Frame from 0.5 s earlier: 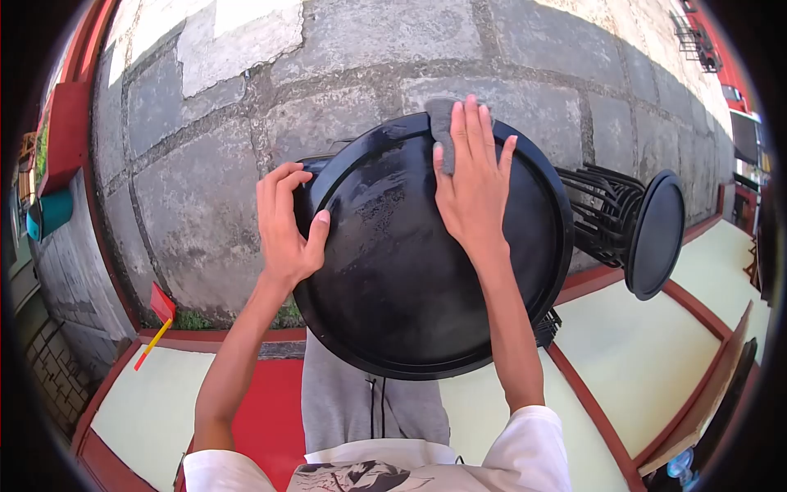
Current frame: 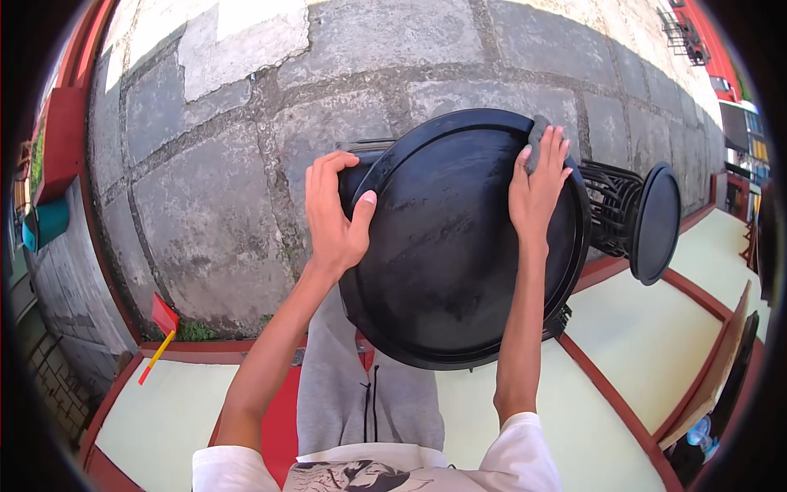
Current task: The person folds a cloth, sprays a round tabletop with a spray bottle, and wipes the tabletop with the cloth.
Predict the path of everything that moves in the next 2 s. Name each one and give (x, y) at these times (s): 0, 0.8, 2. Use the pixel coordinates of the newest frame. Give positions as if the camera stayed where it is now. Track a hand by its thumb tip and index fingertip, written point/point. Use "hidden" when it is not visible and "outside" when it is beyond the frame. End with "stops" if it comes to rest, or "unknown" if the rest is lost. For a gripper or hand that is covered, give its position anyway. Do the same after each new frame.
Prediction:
gray cloth: (540, 143) (363, 209) (450, 369)
left hand: (368, 195)/(354, 163) (299, 340)/(300, 330) (340, 324)/(359, 318)
right hand: (525, 148)/(551, 128) (356, 233)/(358, 188) (441, 383)/(445, 365)

